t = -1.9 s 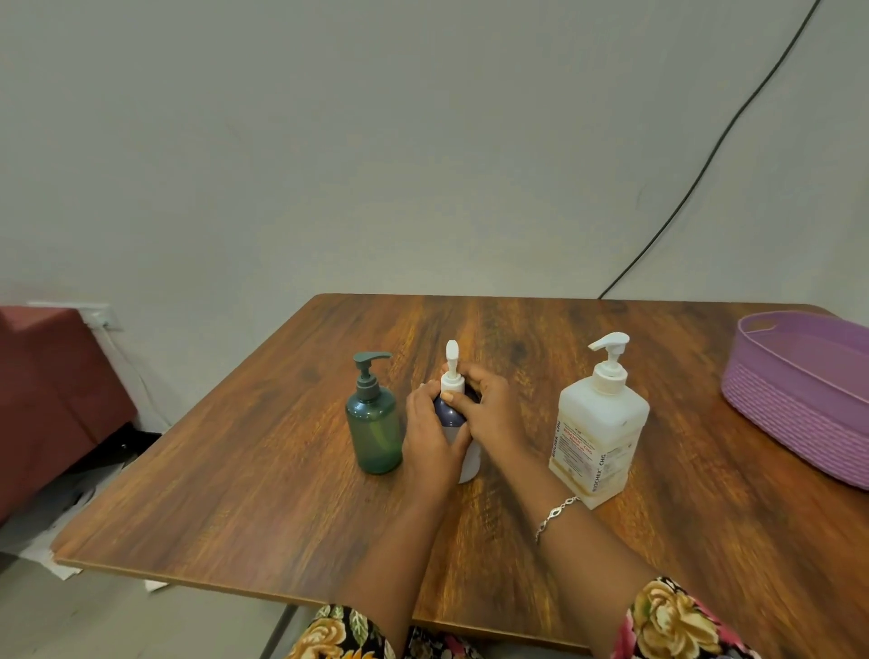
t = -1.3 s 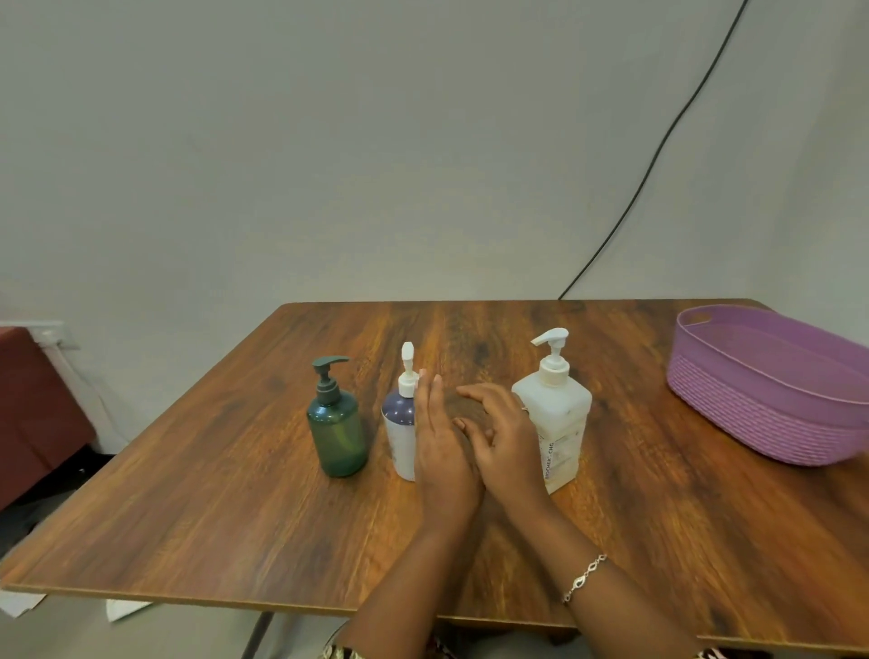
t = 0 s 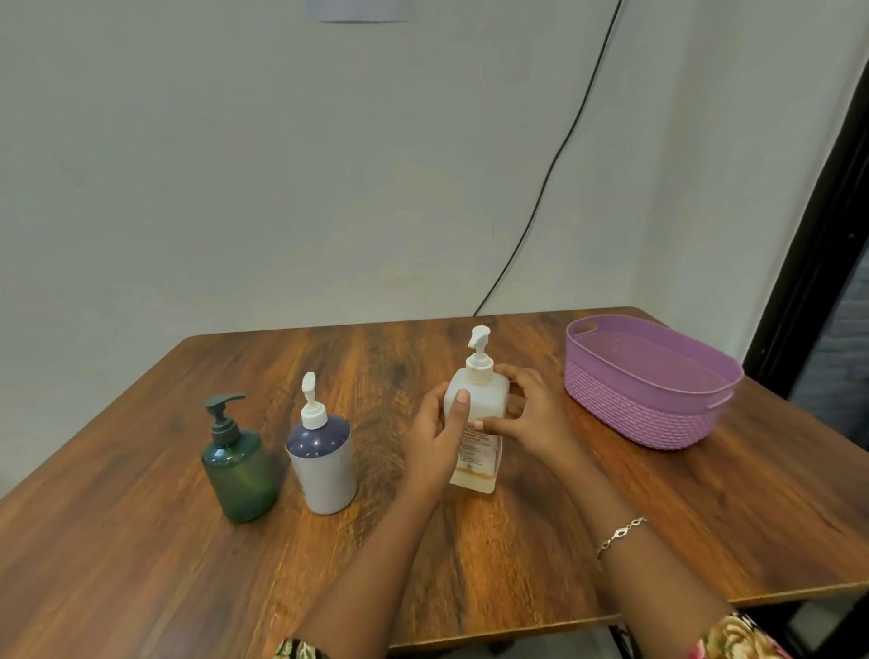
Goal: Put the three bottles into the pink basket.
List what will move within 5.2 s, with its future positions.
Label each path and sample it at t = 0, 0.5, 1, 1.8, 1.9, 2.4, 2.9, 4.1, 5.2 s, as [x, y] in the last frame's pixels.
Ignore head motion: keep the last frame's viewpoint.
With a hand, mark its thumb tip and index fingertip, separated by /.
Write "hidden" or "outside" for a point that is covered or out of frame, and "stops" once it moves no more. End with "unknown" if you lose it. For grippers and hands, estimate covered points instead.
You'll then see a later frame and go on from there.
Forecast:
square white pump bottle: [477, 421] [534, 339] [600, 266] [611, 328] [610, 329] [602, 330] stops
gray pump bottle with navy top: [323, 459] [323, 459] [323, 459] [323, 459] [323, 459] [323, 459] [323, 459] [325, 453] [385, 358]
left hand: [468, 391]/[466, 381] [520, 304]/[525, 306] [583, 228]/[596, 257] [598, 302]/[599, 318] [594, 312]/[593, 322] [584, 319]/[582, 307] [541, 331]/[524, 303] [285, 397]/[299, 401] [328, 312]/[359, 328]
right hand: [470, 418]/[492, 364] [524, 338]/[551, 299] [590, 271]/[618, 240] [600, 332]/[629, 312] [597, 333]/[627, 313] [588, 329]/[622, 308] [561, 322]/[585, 297] [324, 441]/[338, 398] [377, 368]/[377, 321]

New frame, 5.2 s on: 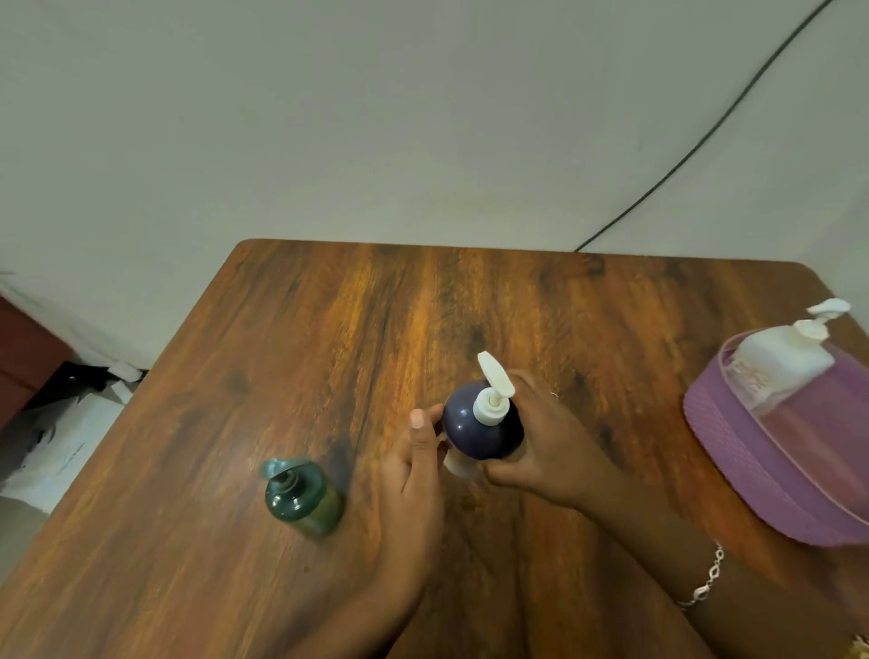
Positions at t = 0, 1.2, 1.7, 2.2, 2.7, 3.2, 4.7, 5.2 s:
gray pump bottle with navy top: [479, 424] outside [837, 421] [832, 422] stops
green pump bottle: [304, 497] [304, 497] [304, 497] [304, 497] [304, 497] [304, 497] [306, 495] [369, 465]
left hand: [417, 413]/[453, 402] outside outside outside [849, 457]/[832, 383] [694, 463]/[695, 394] [314, 519]/[279, 478] [379, 484]/[348, 426]
right hand: [473, 465]/[474, 372] outside/[851, 359] [843, 442]/[816, 384] [850, 439]/[822, 380] outside [759, 457]/[782, 386] [311, 508]/[295, 447] [351, 491]/[361, 420]

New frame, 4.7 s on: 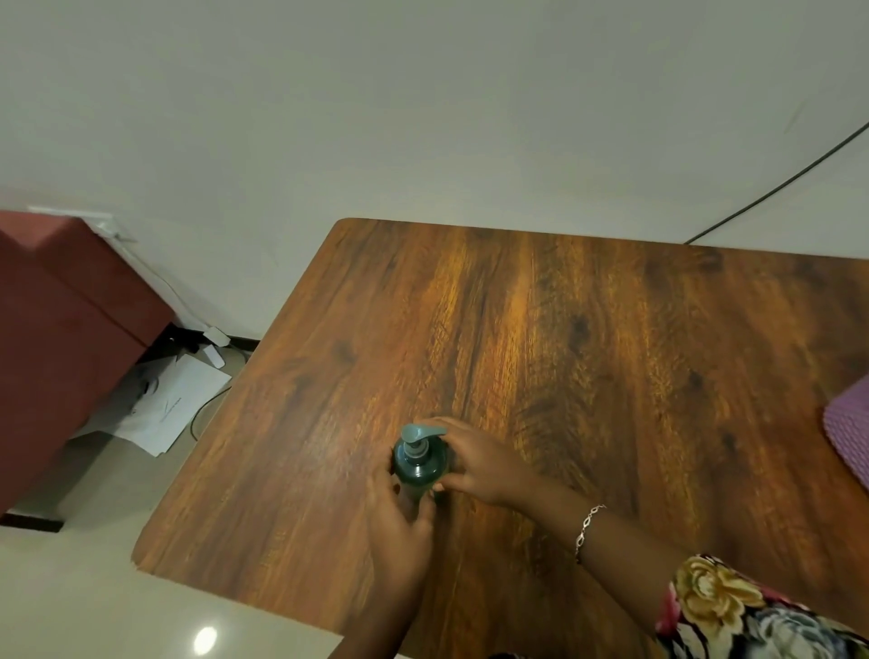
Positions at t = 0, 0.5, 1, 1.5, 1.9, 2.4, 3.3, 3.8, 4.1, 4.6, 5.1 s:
green pump bottle: [420, 466] [489, 443] [738, 441] outside outside outside outside outside outside outside outside
pink plastic basket: [853, 428] [853, 428] [853, 428] [853, 428] [853, 428] [853, 428] [853, 428] [853, 428] outside outside outside
left hand: [432, 489]/[400, 447] [502, 463]/[471, 404] [724, 473]/[721, 366] outside outside outside outside outside outside outside [866, 368]/outside
right hand: [429, 479]/[413, 419] [478, 467]/[485, 398] [702, 460]/[721, 399] outside outside outside outside outside outside outside outside

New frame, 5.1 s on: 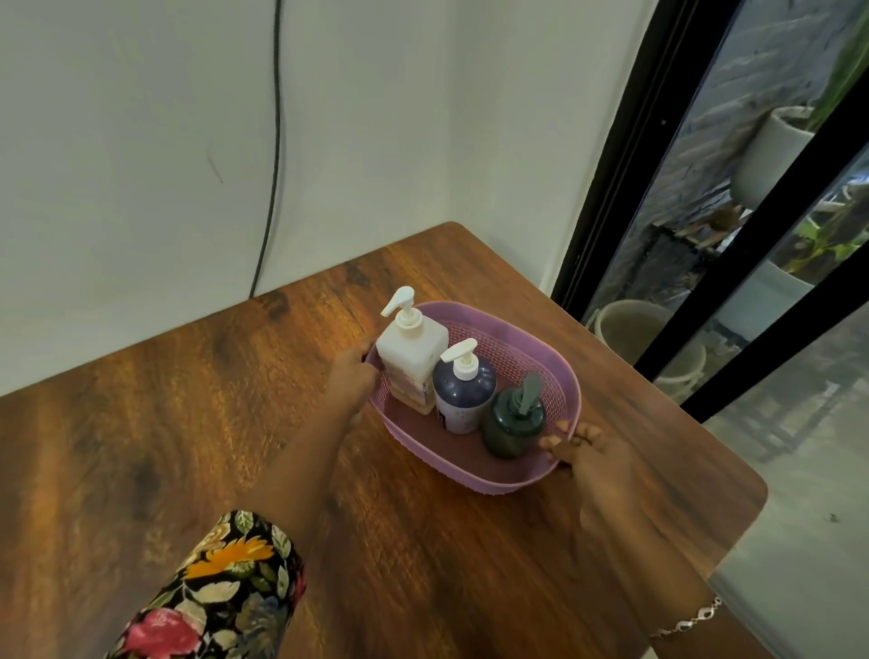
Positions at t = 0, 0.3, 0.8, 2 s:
square white pump bottle: [411, 360] [354, 372] [85, 445] outside
gray pump bottle with navy top: [463, 393] [413, 399] [119, 464] [13, 385]
green pump bottle: [513, 423] [481, 411] [263, 423] [123, 357]
pink plastic basket: [477, 399] [441, 397] [250, 421] [130, 376]
left hand: [372, 375]/[383, 345] [323, 393]/[336, 363] [75, 490]/[80, 453] outside
right hand: [546, 439]/[550, 425] [531, 409]/[523, 400] [331, 378]/[316, 391] [180, 319]/[185, 327]

